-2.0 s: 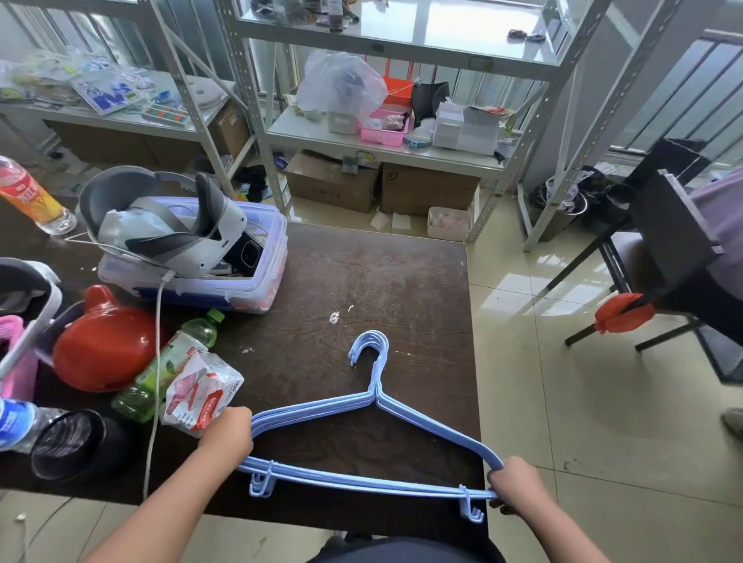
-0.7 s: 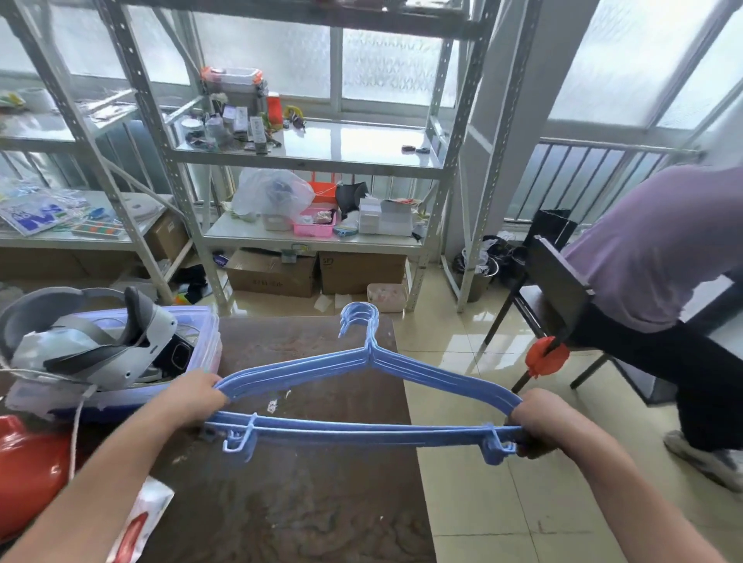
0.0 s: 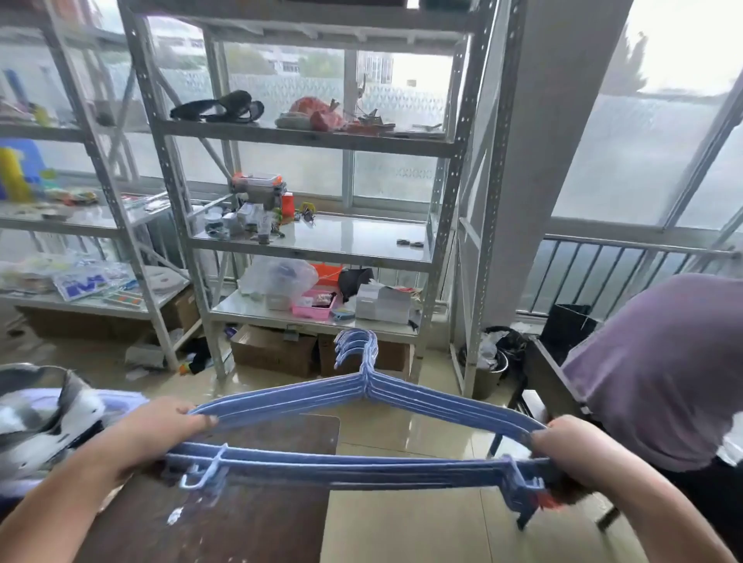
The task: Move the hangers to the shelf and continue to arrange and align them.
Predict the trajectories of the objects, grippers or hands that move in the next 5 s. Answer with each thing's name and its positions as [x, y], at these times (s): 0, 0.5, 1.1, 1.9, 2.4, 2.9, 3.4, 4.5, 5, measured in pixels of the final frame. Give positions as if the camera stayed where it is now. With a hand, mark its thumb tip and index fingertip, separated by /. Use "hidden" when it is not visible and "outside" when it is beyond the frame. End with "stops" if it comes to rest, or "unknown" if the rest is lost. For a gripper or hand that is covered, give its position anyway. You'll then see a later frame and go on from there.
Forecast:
stack of blue plastic hangers: [366, 387] [406, 348] [386, 257] [365, 203] [347, 209] [346, 229] [342, 234] [339, 227] [339, 226]
left hand: [216, 415]/[202, 439] [273, 384]/[263, 401] [305, 276]/[301, 283] [309, 213]/[305, 220] [296, 222]/[296, 222] unknown
right hand: [535, 448]/[539, 467] [544, 388]/[549, 404] [474, 279]/[476, 288] [424, 214]/[430, 222] [395, 225]/[398, 227] [386, 240]/[388, 245] [386, 243]/[385, 247] [367, 233]/[365, 235] [369, 234]/[367, 236]

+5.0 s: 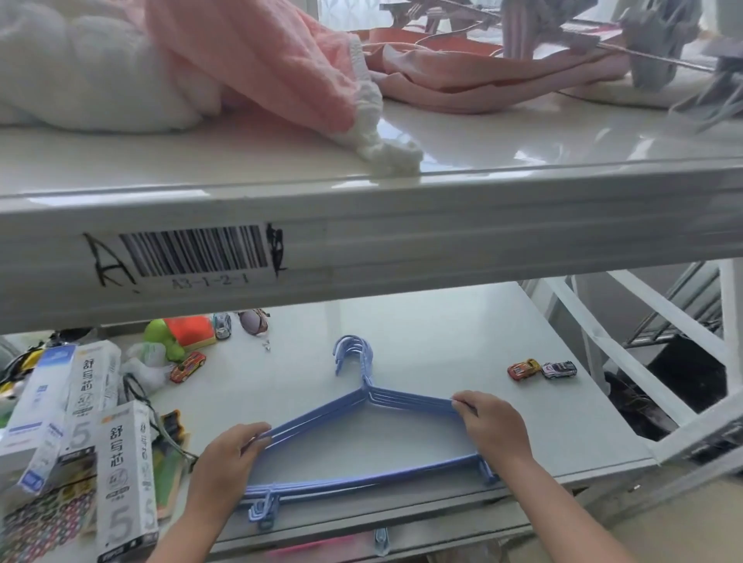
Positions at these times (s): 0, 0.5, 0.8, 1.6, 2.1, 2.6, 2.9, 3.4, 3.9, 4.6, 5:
left hand: [269, 439]/[276, 439] [266, 431]/[271, 435] [267, 429]/[269, 431] [267, 432]/[266, 434] [272, 428]/[269, 430] [261, 454]/[261, 436] [243, 455]/[228, 475] [244, 469]/[239, 470] [308, 409]/[270, 415] [337, 365]/[344, 365] [332, 372]/[338, 370]
right hand: [457, 401]/[451, 404] [455, 402]/[451, 407] [456, 402]/[450, 403] [457, 403]/[454, 398] [456, 396]/[453, 394] [494, 415]/[498, 411] [504, 416]/[509, 424] [508, 432]/[513, 439] [527, 393]/[503, 406] [513, 398]/[500, 407] [509, 399]/[502, 413]

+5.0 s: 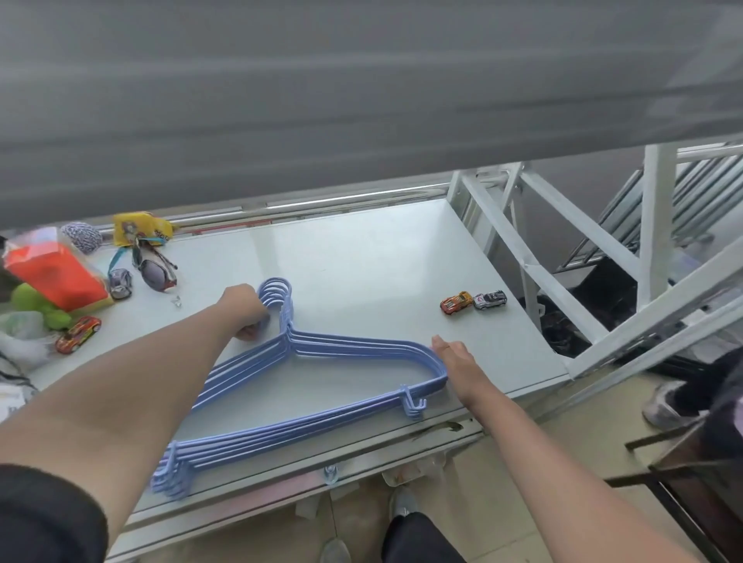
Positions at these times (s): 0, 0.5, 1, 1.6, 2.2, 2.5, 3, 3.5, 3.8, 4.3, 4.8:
left hand: [253, 325]/[258, 322] [249, 322]/[255, 319] [272, 321]/[261, 322] [175, 481]/[135, 417] [154, 481]/[142, 404] [146, 482]/[152, 437] [144, 488]/[147, 441] [145, 482]/[149, 429] [116, 496]/[140, 414] [163, 467]/[149, 412] [149, 455]/[135, 460]
right hand: [436, 335]/[431, 349] [440, 336]/[427, 354] [438, 335]/[428, 353] [430, 406]/[423, 344] [428, 399]/[410, 341] [427, 390]/[412, 344] [421, 392]/[414, 345] [430, 393]/[408, 338] [419, 391]/[408, 340] [418, 390]/[414, 330] [426, 369]/[431, 363]

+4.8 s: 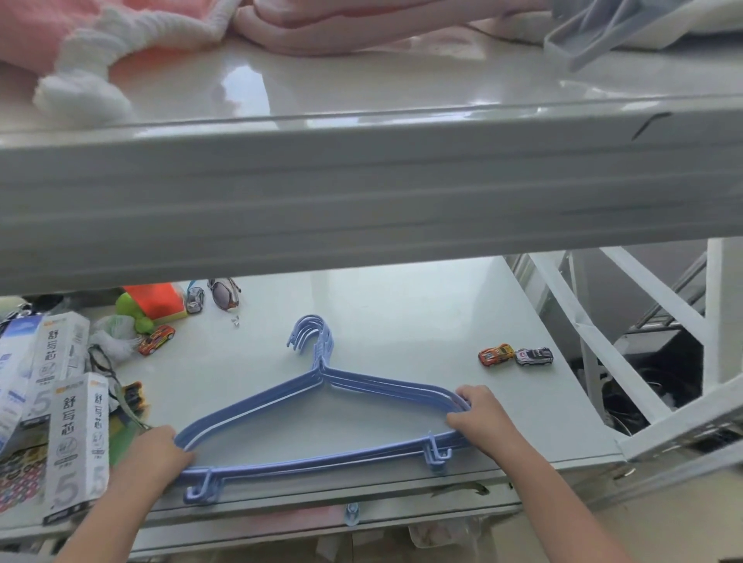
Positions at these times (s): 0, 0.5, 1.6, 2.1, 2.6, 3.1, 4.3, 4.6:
left hand: [189, 458]/[177, 459] [171, 447]/[182, 448] [189, 424]/[168, 454] [189, 433]/[184, 448] [195, 424]/[196, 435] [236, 462]/[228, 408] [308, 467]/[313, 443] [322, 454]/[318, 455]
right hand: [453, 421]/[458, 416] [466, 408]/[457, 411] [441, 394]/[441, 405] [439, 399]/[437, 404] [433, 407]/[434, 398] [386, 451]/[388, 392] [368, 446]/[384, 441] [384, 461]/[403, 460]

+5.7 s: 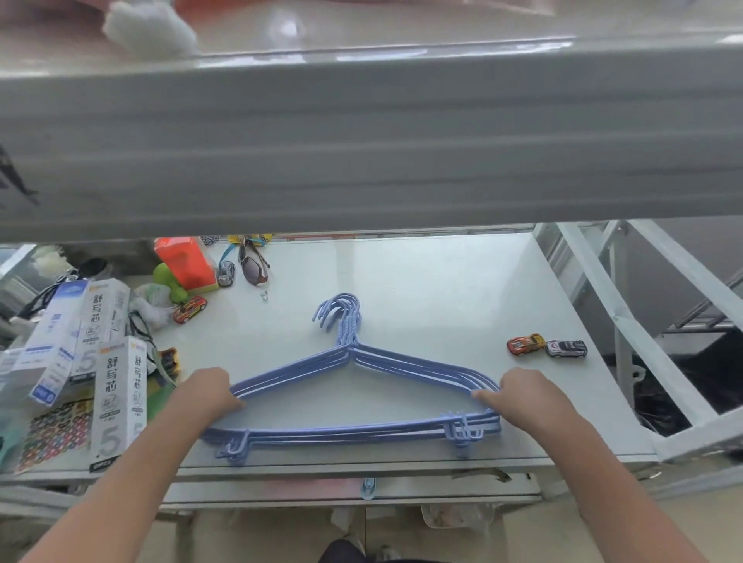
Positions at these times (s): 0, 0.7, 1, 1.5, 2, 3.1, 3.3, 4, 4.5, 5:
left hand: [241, 401]/[221, 398] [240, 403]/[224, 395] [319, 314]/[300, 304] [321, 320]/[324, 314] [322, 324]/[329, 316] [347, 315]/[356, 324] [349, 316]/[357, 324] [300, 343]/[294, 310] [213, 429]/[196, 436] [215, 412]/[212, 420]
right hand: [479, 390]/[510, 407] [491, 393]/[495, 401] [497, 370]/[505, 411] [507, 390]/[502, 408] [503, 392]/[504, 420] [495, 391]/[500, 414] [495, 391]/[497, 412] [485, 398]/[497, 415] [496, 408]/[497, 405] [499, 401]/[496, 401]

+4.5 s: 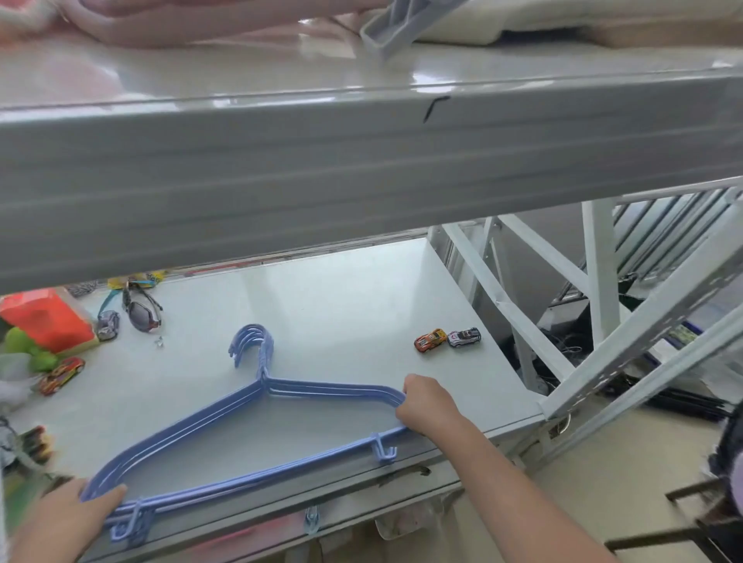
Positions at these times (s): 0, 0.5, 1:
left hand: [110, 510]/[87, 526] [105, 490]/[102, 501] [90, 494]/[93, 490]

